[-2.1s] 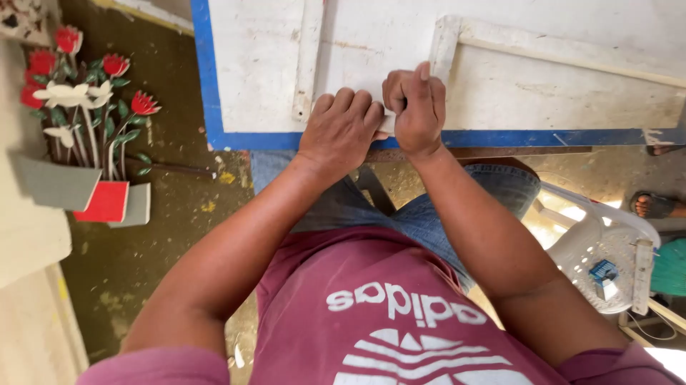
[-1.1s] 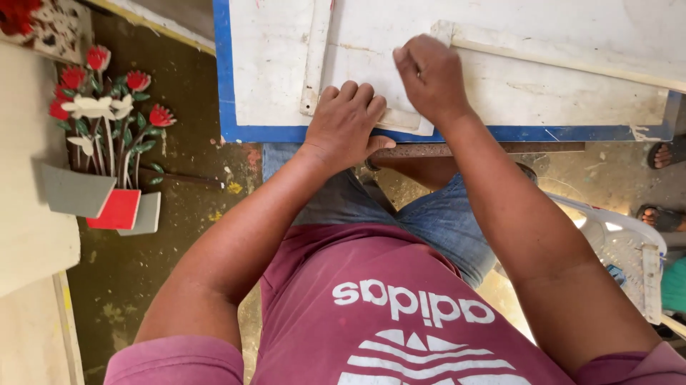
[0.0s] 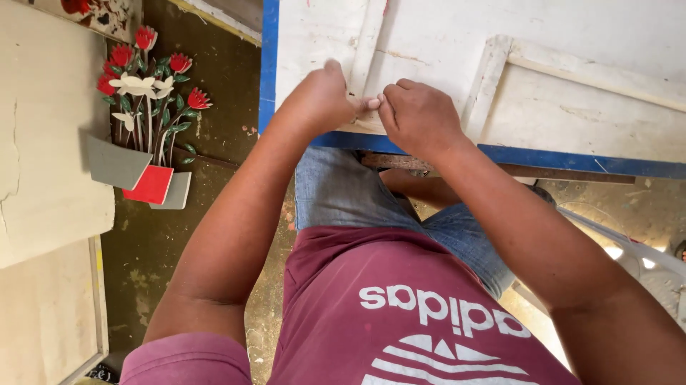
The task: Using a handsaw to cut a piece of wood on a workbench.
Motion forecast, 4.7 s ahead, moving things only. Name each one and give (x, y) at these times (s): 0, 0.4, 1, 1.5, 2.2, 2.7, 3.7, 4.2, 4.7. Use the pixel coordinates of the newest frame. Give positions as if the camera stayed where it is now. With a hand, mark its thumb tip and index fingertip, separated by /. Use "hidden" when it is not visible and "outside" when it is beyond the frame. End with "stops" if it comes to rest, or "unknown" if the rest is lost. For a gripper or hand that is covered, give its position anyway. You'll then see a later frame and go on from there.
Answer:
left hand: (380, 102)/(339, 89) (375, 108)/(337, 103) (372, 112)/(343, 103) (370, 105)/(342, 98) (384, 147)/(376, 110) (391, 141)/(384, 115) (390, 141)/(383, 117) (375, 138)/(369, 111) (371, 128)/(371, 102)
right hand: (383, 99)/(395, 113) (374, 102)/(381, 71) (370, 105)/(376, 62) (387, 82)/(374, 56) (421, 155)/(439, 121) (400, 137)/(412, 118) (404, 142)/(414, 119) (391, 133)/(402, 113) (386, 136)/(398, 110)

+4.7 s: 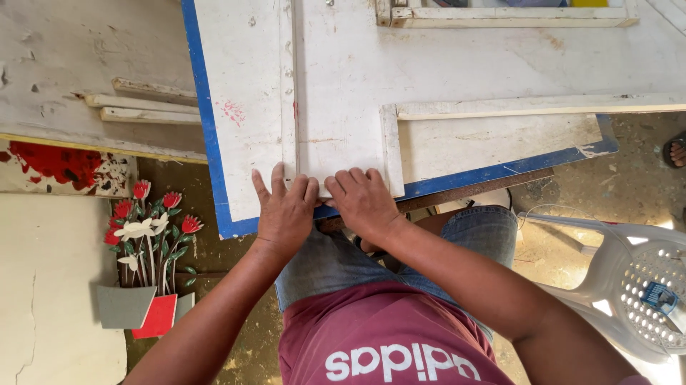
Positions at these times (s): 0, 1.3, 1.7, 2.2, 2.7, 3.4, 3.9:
left hand: (317, 200)/(309, 181) (315, 203)/(309, 194) (333, 206)/(318, 190) (375, 203)/(359, 189) (375, 202)/(370, 183) (383, 210)/(367, 188) (383, 209)/(367, 193)
right hand: (328, 202)/(329, 180) (330, 204)/(330, 189) (369, 203)/(367, 184) (376, 203)/(375, 182) (384, 201)/(380, 180) (382, 209)/(376, 186) (387, 207)/(378, 194)

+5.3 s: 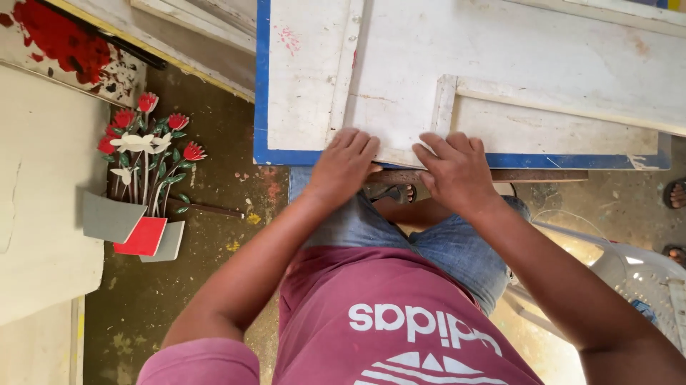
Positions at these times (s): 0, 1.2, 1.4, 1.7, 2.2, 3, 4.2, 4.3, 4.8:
white wooden cutout panel with raised edges: (504, 48) (504, 48) (504, 48) (504, 48) (504, 48) (504, 48) (504, 48) (504, 48) (527, 40)
left hand: (378, 169)/(377, 141) (416, 107)/(413, 88) (419, 115)/(411, 83) (418, 106)/(409, 83) (418, 101)/(407, 83) (360, 156)/(356, 140) (389, 162)/(390, 133) (412, 173)/(422, 145) (434, 154)/(469, 127)
right hand: (422, 173)/(417, 150) (374, 105)/(379, 87) (379, 89)/(383, 73) (396, 57)/(398, 44) (384, 46)/(380, 41) (409, 165)/(407, 144) (442, 176)/(464, 141) (458, 169)/(472, 144) (571, 111)/(542, 110)

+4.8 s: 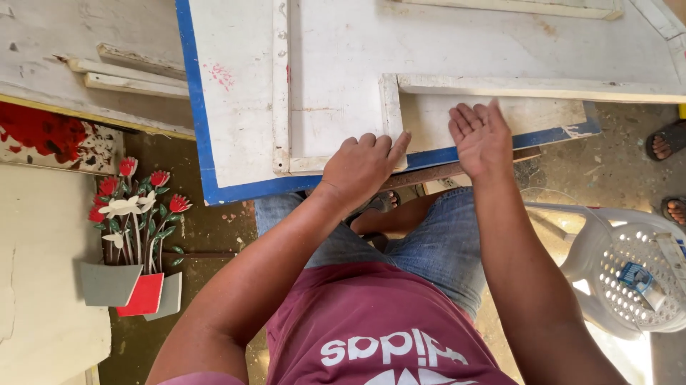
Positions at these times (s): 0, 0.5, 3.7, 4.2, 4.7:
white wooden cutout panel with raised edges: (450, 45) (444, 48) outside outside outside
left hand: (382, 167)/(405, 136) (376, 174)/(395, 135) outside outside outside
right hand: (499, 102)/(476, 106) (499, 66)/(480, 87) outside (539, 82)/(524, 40) outside

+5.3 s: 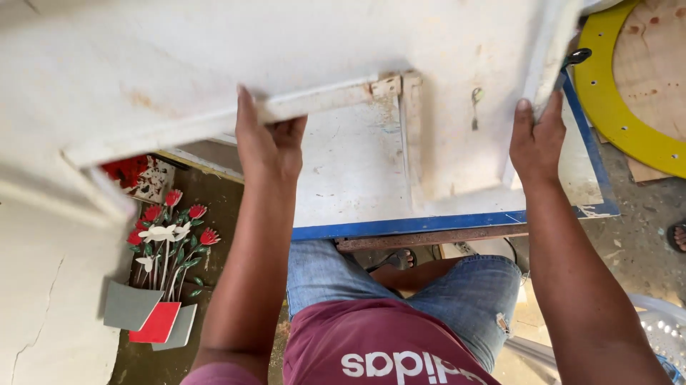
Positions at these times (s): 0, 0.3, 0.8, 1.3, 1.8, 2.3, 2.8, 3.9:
white wooden cutout panel with raised edges: (279, 48) (271, 118) (283, 138) (288, 137) (296, 141) stops
short white wooden strip: (434, 51) (434, 51) (434, 51) (434, 51) (434, 51) (440, 47) (476, 206) (448, 221)
left hand: (236, 88)/(257, 83) (261, 143)/(269, 157) (262, 164)/(270, 182) (397, 201)/(396, 178) (424, 216)/(422, 191) (423, 215)/(422, 189) (404, 195)/(408, 180) (431, 211)/(414, 228)
right hand: (522, 100)/(536, 87) (465, 147)/(478, 132) (445, 164)/(456, 153) (448, 173)/(451, 156) (437, 100)/(449, 83) (458, 75)/(459, 73) (536, 215)/(532, 206) (499, 199)/(487, 197)

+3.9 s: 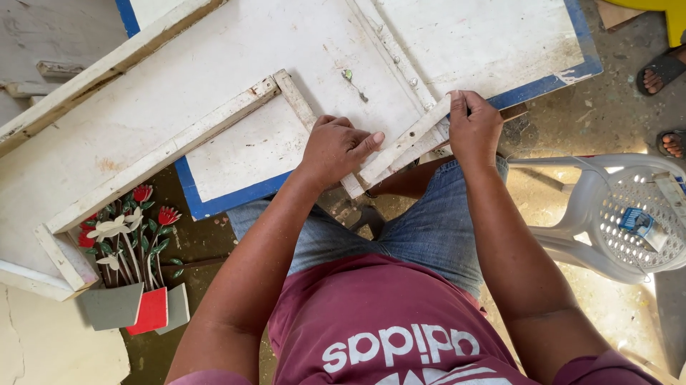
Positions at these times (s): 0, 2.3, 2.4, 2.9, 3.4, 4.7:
short white wooden strip: (407, 139) (421, 145) (427, 140) (418, 154) (411, 157) (423, 150)
handsaw with blue handle: hidden outside (516, 47) (514, 177) (500, 180) (454, 148)
left hand: (384, 133)/(371, 157) (396, 176)/(412, 145) (398, 174)/(413, 141) (402, 173)/(413, 145) (392, 169)/(407, 146) (398, 167)/(418, 144)
right hand: (464, 93)/(449, 94) outside (491, 40)/(516, 2) (511, 210)/(511, 197) (502, 217)/(509, 190) (492, 224)/(491, 195)

